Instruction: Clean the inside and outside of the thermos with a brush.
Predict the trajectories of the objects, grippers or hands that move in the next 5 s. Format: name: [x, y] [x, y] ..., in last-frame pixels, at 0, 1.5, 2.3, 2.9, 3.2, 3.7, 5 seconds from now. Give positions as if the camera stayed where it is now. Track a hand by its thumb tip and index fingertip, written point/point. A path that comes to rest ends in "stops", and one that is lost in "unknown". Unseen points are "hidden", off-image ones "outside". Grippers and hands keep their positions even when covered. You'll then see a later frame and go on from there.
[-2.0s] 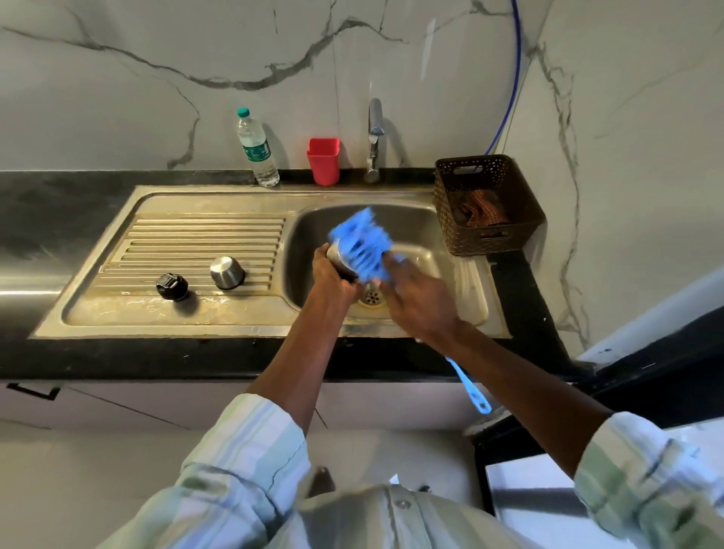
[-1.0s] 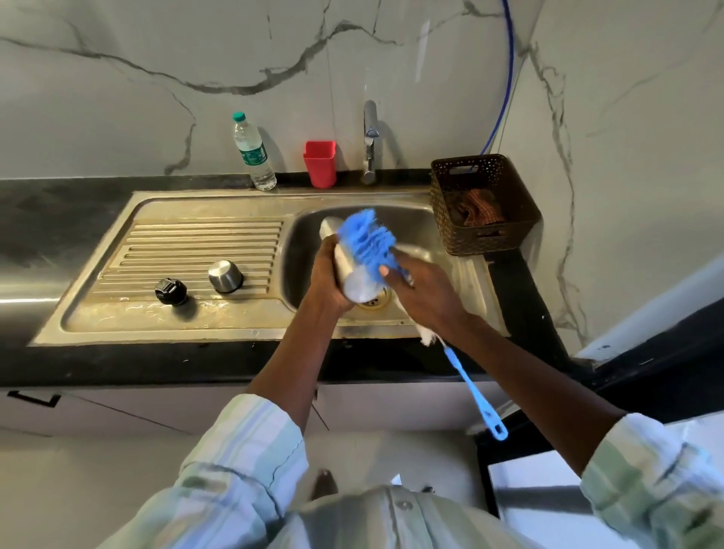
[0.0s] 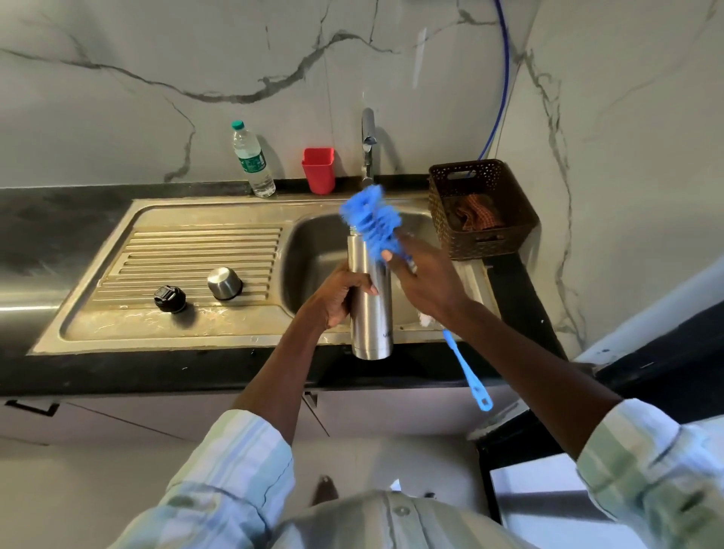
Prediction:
stainless steel thermos: [370, 289] [361, 303] [362, 301] [364, 296] [363, 297] [363, 300] [379, 300]
blue bottle brush: [416, 300] [417, 313] [420, 315] [413, 315] [415, 314] [410, 304] [428, 298]
left hand: [377, 296]/[386, 272] [379, 273]/[382, 281] [375, 258]/[377, 262] [377, 256]/[377, 255] [357, 246]/[377, 257] [370, 258]/[378, 256] [388, 240]/[397, 255]
right hand: [389, 249]/[391, 227] [398, 251]/[394, 244] [400, 249]/[396, 241] [402, 250]/[395, 241] [400, 247]/[395, 238] [387, 243]/[381, 234] [405, 231]/[396, 227]

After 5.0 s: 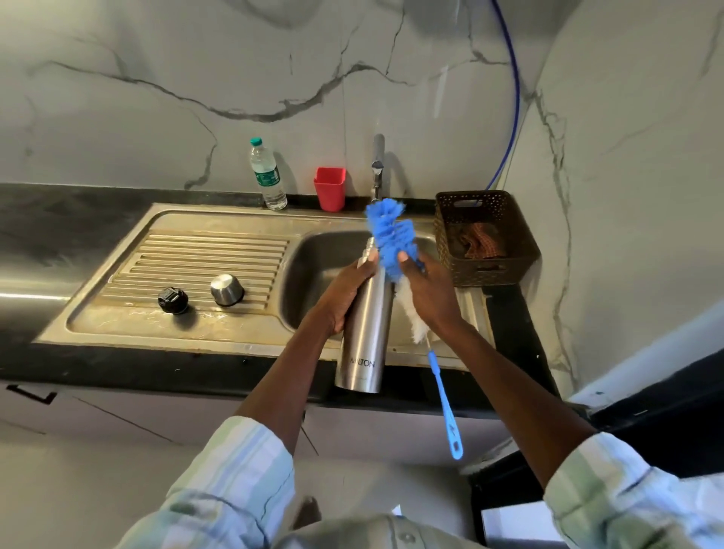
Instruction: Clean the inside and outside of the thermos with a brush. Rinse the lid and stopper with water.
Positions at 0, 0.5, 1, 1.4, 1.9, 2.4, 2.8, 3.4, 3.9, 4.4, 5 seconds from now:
stainless steel thermos: [368, 319] [360, 325] [278, 254] [228, 207] [215, 205] [211, 207] stops
blue bottle brush: [416, 321] [417, 326] [346, 285] [294, 263] [285, 251] [283, 211] [310, 144] [327, 130] [318, 119] [306, 123] [306, 123]
left hand: [382, 262]/[391, 276] [379, 286]/[382, 284] [277, 208]/[290, 222] [216, 209]/[232, 221] [219, 213]/[237, 225] [204, 230]/[231, 232] [262, 212]/[261, 217] [291, 186]/[289, 188] [293, 191]/[293, 193] [267, 192]/[266, 197] [197, 242]/[195, 248]
right hand: [399, 254]/[391, 249] [395, 261]/[386, 255] [324, 231]/[320, 237] [283, 218]/[282, 232] [270, 222]/[268, 225] [280, 199]/[282, 202] [305, 151]/[297, 154] [333, 147]/[323, 151] [324, 155]/[323, 156] [292, 195]/[287, 189] [212, 306]/[218, 270]

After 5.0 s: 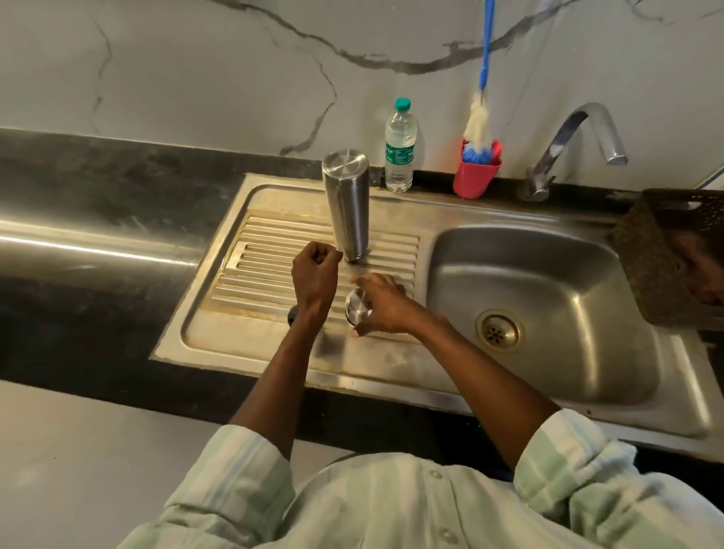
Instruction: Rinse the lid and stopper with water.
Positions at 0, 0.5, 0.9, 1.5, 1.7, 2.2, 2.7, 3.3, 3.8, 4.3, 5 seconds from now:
steel thermos lid: [360, 306] [516, 262] [606, 215] [582, 194] [580, 194] [569, 208] [564, 224] [561, 229] [556, 226] [561, 214] [570, 207]
left hand: [339, 252]/[337, 261] [453, 239]/[455, 246] [577, 181]/[562, 188] [556, 177]/[545, 182] [547, 180]/[546, 184] [546, 178]/[553, 182] [563, 199]/[574, 217] [560, 208]/[569, 216] [559, 198]/[569, 211] [560, 199]/[570, 212] [582, 208]/[569, 195]
right hand: [353, 333]/[351, 281] [500, 279]/[511, 246] [583, 231]/[600, 200] [566, 212]/[575, 181] [567, 214]/[576, 180] [558, 227]/[559, 188] [572, 202]/[555, 211] [571, 205]/[565, 207] [582, 195]/[564, 201] [588, 189]/[572, 191] [572, 208]/[560, 224]

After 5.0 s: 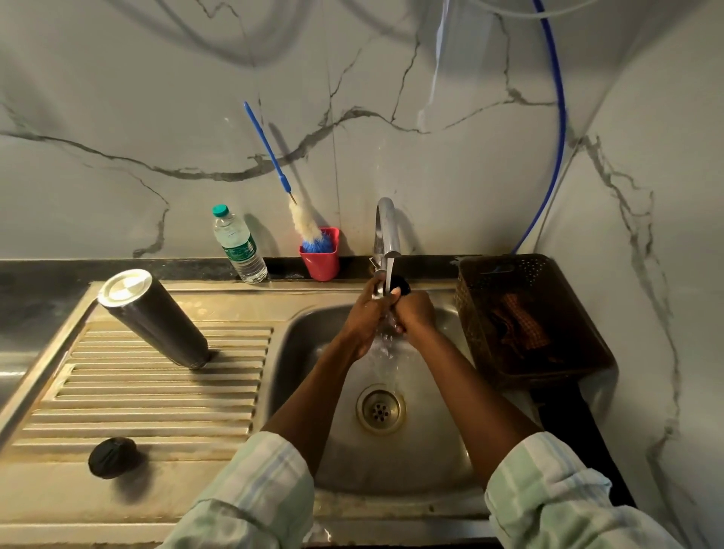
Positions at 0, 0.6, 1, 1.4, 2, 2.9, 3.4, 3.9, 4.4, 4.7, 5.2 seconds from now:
steel thermos lid: [391, 289] [386, 302] [387, 309] [390, 311] [384, 310] [400, 299] [383, 322] [382, 318] [383, 307] [385, 315] [383, 315]
left hand: [395, 291]/[390, 277] [366, 290]/[386, 297] [367, 297]/[378, 300] [369, 294]/[380, 297] [368, 303]/[382, 308] [365, 299]/[381, 310] [366, 307]/[378, 310] [372, 299]/[380, 302] [366, 303]/[377, 306] [363, 306]/[375, 308] [360, 307]/[368, 309]
right hand: [398, 288]/[394, 303] [372, 316]/[381, 293] [385, 315]/[387, 302] [380, 304]/[385, 305] [389, 294]/[381, 301] [381, 314]/[391, 302] [376, 334]/[381, 327] [382, 295]/[375, 316] [368, 320]/[385, 303] [375, 326]/[388, 300] [374, 336]/[381, 306]

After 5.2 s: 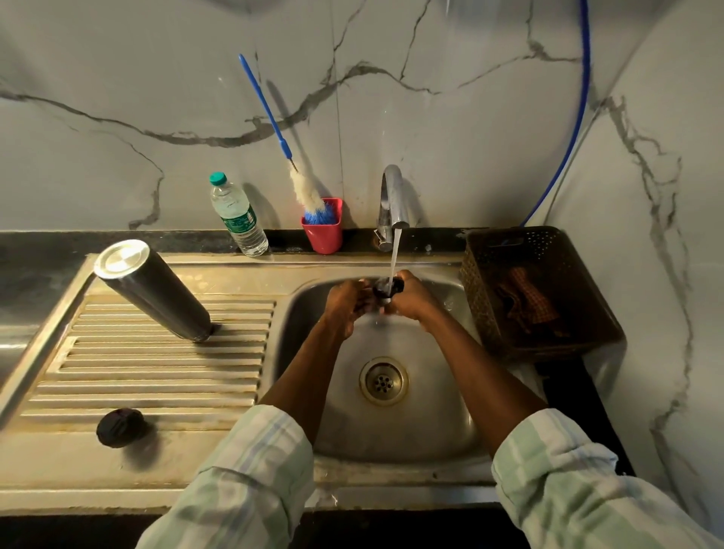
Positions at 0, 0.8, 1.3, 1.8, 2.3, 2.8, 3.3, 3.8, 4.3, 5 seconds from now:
steel thermos lid: [388, 289] [390, 299] [392, 296] [393, 308] [401, 319] [407, 360] [398, 336] [264, 373] [185, 375] [190, 377]
black thermos stopper: [121, 428] [121, 428] [121, 428] [121, 428] [121, 428] [121, 428] [121, 428] [121, 428] [123, 417] [200, 393]
left hand: [364, 280]/[372, 283] [369, 272]/[377, 265] [379, 236]/[386, 232] [361, 304]/[371, 303] [360, 353]/[361, 336] [368, 383]/[365, 352] [348, 390]/[345, 361] [210, 387]/[220, 371] [144, 427]/[125, 377] [215, 420]/[207, 387]
right hand: [379, 309]/[386, 279] [385, 293]/[387, 286] [379, 311]/[398, 285] [380, 326]/[397, 285] [394, 336]/[405, 295] [410, 372]/[409, 345] [395, 351]/[415, 313] [247, 394]/[267, 363] [169, 394]/[184, 345] [246, 379]/[247, 368]

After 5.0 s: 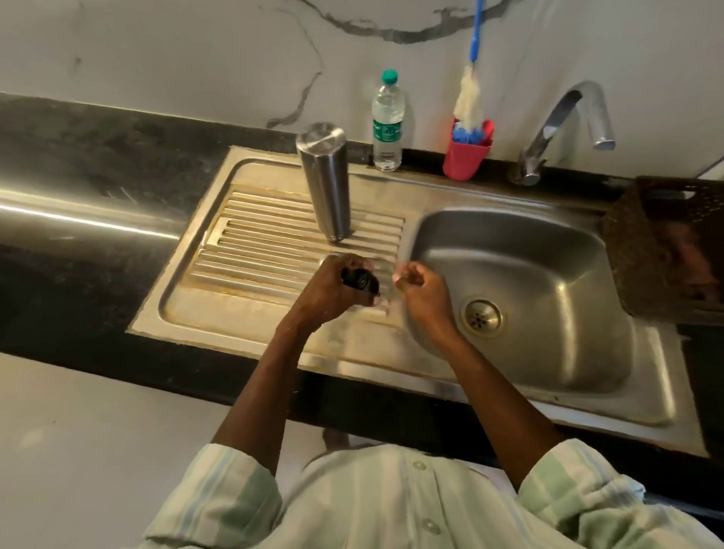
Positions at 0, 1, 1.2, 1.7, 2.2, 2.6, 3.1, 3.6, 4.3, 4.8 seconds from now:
black thermos stopper: [360, 280] [551, 198] [543, 199] [526, 231] [535, 233] [527, 232] [521, 229] [518, 212] [531, 220] [539, 218]
left hand: [374, 305]/[367, 275] [557, 157]/[533, 156] [541, 163]/[535, 161] [518, 208]/[522, 217] [528, 231]/[532, 224] [516, 215]/[527, 224] [520, 219]/[537, 223] [508, 203]/[524, 213] [529, 202]/[545, 210] [537, 200]/[543, 226]
right hand: [394, 278]/[394, 268] [564, 202]/[559, 194] [555, 203]/[551, 195] [537, 233]/[539, 221] [532, 236]/[538, 221] [530, 225]/[530, 214] [532, 203]/[522, 203] [518, 195]/[512, 194] [535, 209]/[531, 197] [561, 193]/[530, 225]

